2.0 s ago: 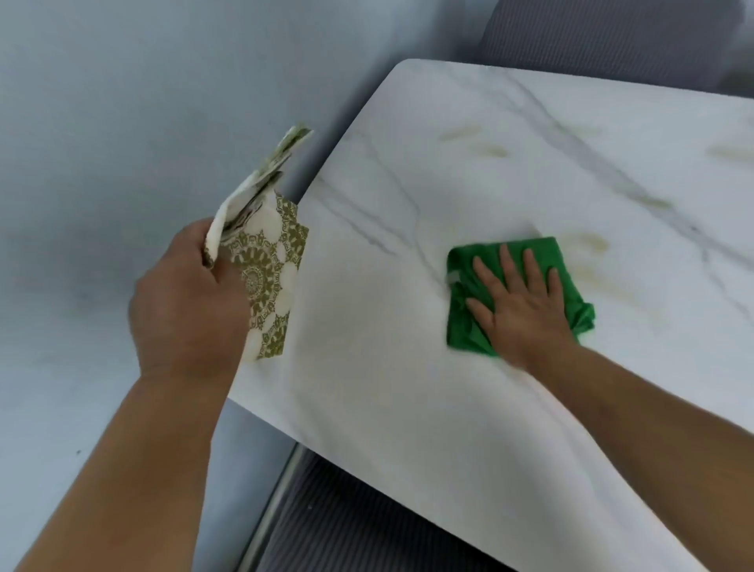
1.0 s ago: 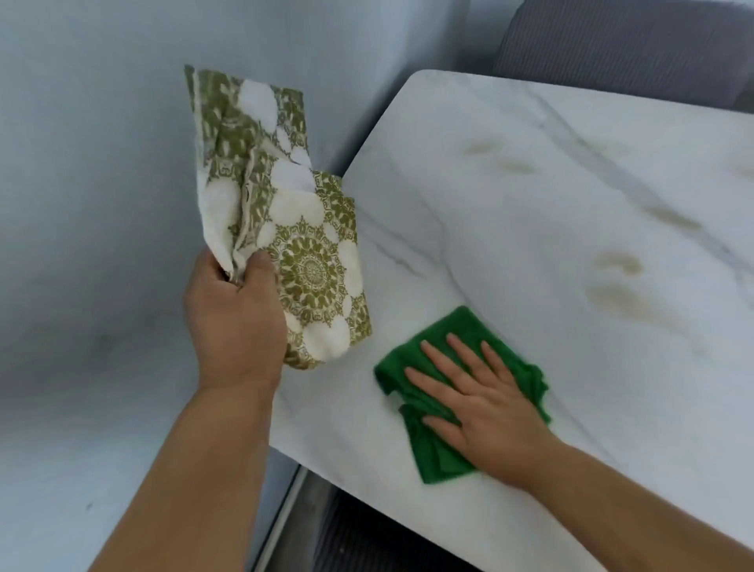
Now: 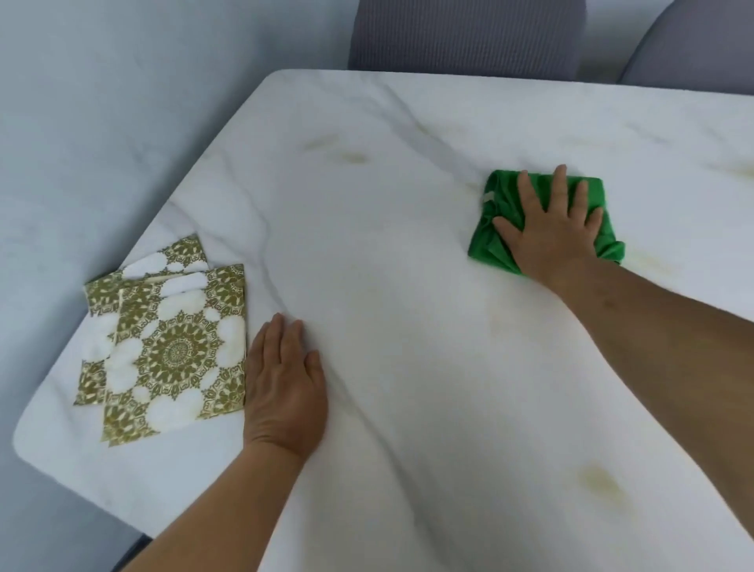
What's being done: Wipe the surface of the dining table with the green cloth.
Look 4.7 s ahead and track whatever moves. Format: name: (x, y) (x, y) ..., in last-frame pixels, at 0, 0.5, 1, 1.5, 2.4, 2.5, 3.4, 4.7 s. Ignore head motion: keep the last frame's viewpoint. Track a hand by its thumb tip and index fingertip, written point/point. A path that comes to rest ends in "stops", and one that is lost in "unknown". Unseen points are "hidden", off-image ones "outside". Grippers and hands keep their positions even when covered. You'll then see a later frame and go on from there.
green cloth: (545, 224) (511, 342) (488, 435) (450, 505) outside outside outside (649, 341)
left hand: (306, 348)/(290, 317) (302, 347)/(290, 321) (299, 344)/(290, 319) (303, 345)/(295, 321) (345, 476)/(342, 430) (392, 485)/(382, 440) (520, 514)/(471, 453) (508, 513)/(456, 452)
right hand: (497, 219)/(525, 178) (467, 358)/(458, 314) (443, 459)/(429, 402) (406, 540)/(393, 460) outside outside (729, 382)/(705, 323) (598, 341)/(601, 290)

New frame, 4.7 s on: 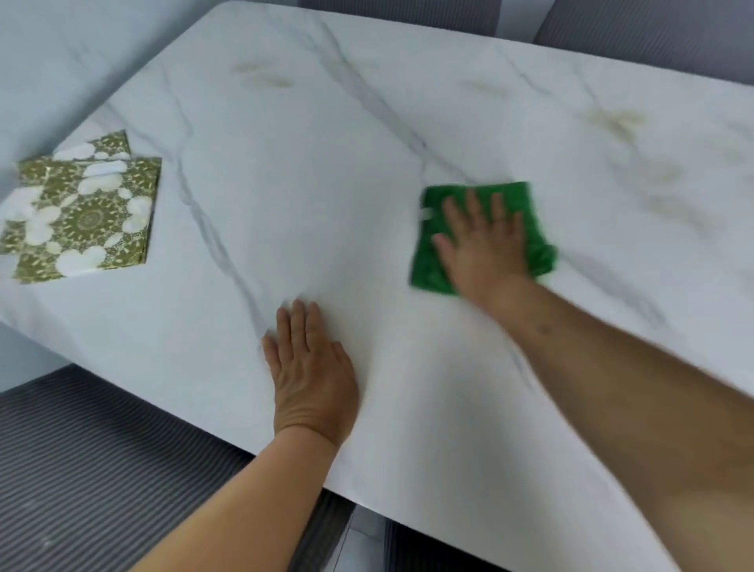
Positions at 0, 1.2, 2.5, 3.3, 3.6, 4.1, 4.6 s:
green cloth: (478, 237) (628, 535) (627, 381) (650, 279) (567, 348) (682, 434) (715, 483)
left hand: (327, 339)/(301, 299) (436, 432)/(419, 390) (540, 439)/(490, 406) (543, 440)/(485, 412) (543, 447)/(480, 416) (522, 459)/(489, 413) outside
right hand: (436, 232)/(451, 196) outside/(562, 514) (606, 405)/(560, 365) (621, 301)/(575, 269) (555, 375)/(512, 342) (669, 474)/(613, 423) (691, 547)/(636, 466)

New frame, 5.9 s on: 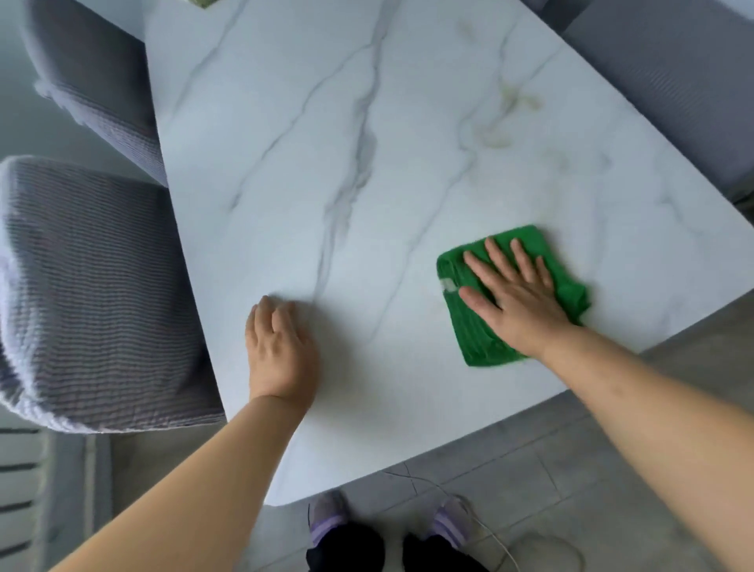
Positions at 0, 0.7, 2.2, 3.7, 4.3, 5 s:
green cloth: (508, 295) (370, 208) (398, 246) (565, 149) (522, 132) (417, 163)
left hand: (295, 328)/(290, 308) (297, 333)/(286, 310) (249, 420)/(234, 380) (474, 298)/(438, 296) (470, 305)/(436, 298) (474, 301)/(435, 305)
right hand: (462, 286)/(468, 245) (331, 214)/(334, 181) (371, 272)/(343, 244) (539, 152)/(518, 134) (491, 144)/(478, 118) (397, 180)/(370, 160)

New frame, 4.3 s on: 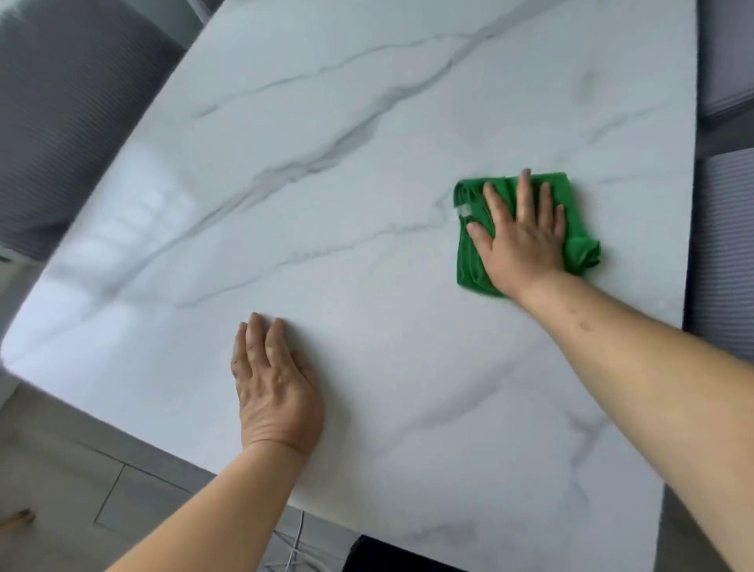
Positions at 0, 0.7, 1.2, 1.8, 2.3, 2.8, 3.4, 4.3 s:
green cloth: (521, 233) (388, 187) (438, 186) (442, 354) (553, 524) (633, 449) (605, 248) (500, 180)
left hand: (285, 352)/(271, 321) (285, 352)/(268, 326) (284, 353)/(271, 325) (272, 355)/(273, 320) (359, 433)/(355, 389) (493, 436)/(459, 404) (487, 310)/(460, 290) (474, 407)/(447, 374)
right hand: (472, 221)/(490, 185) (344, 189)/(343, 153) (386, 189)/(393, 151) (379, 366)/(392, 300) outside/(484, 522) (593, 481)/(570, 404) (569, 274)/(549, 219) (470, 213)/(440, 169)

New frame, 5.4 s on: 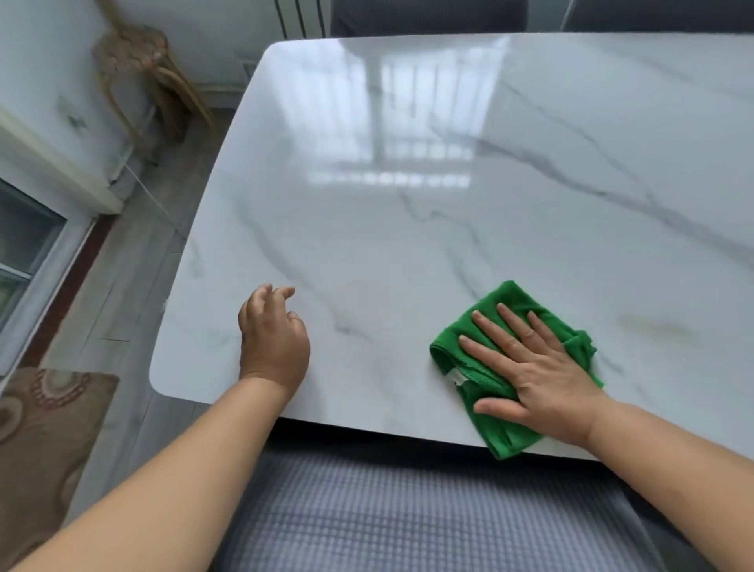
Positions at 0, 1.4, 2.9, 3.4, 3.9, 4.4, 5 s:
green cloth: (514, 366) (661, 286) (617, 380) (571, 401) outside (732, 228) outside
left hand: (282, 313)/(285, 289) (453, 293)/(415, 258) (434, 294)/(412, 261) (440, 291)/(414, 261) (610, 285)/(573, 260) (622, 287)/(565, 265) (619, 288)/(566, 268)
right hand: (469, 398)/(460, 335) (611, 276)/(628, 240) (576, 405)/(559, 348) (551, 468)/(520, 388) outside/(739, 380) (696, 222)/(686, 189) outside

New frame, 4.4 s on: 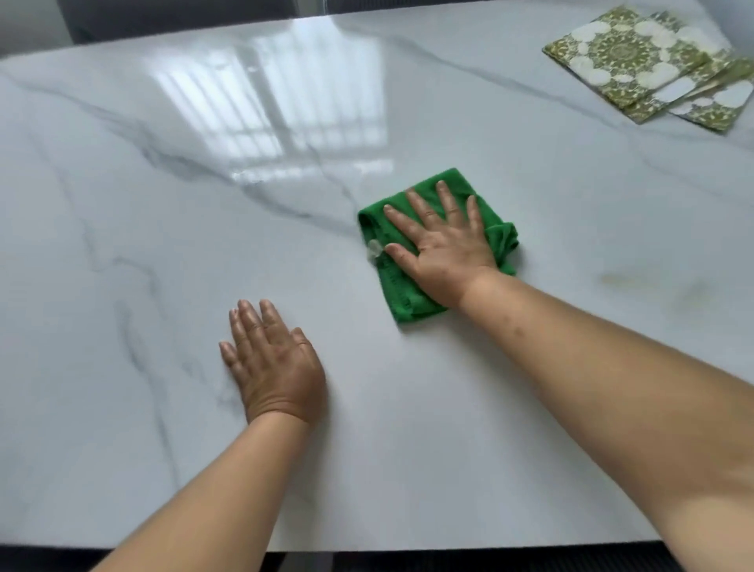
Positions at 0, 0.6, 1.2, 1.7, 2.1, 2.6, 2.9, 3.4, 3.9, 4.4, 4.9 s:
green cloth: (435, 244) (541, 383) (647, 396) (594, 339) (691, 218) outside outside (654, 474) (592, 418) outside (424, 381)
left hand: (294, 332)/(258, 306) (293, 333)/(261, 309) (291, 329)/(260, 303) (447, 295)/(421, 258) (507, 293)/(469, 261) (508, 294)/(471, 260) (513, 294)/(478, 260) (467, 331)/(469, 290) (496, 350)/(494, 307) (553, 343)/(544, 299) (413, 335)/(405, 358)
right hand: (388, 244)/(389, 202) (489, 386)/(493, 328) (586, 371)/(610, 314) (549, 344)/(529, 292) (648, 208)/(653, 166) outside outside (594, 474)/(590, 396) (535, 419)/(540, 351) (745, 386)/outside (376, 380)/(392, 309)

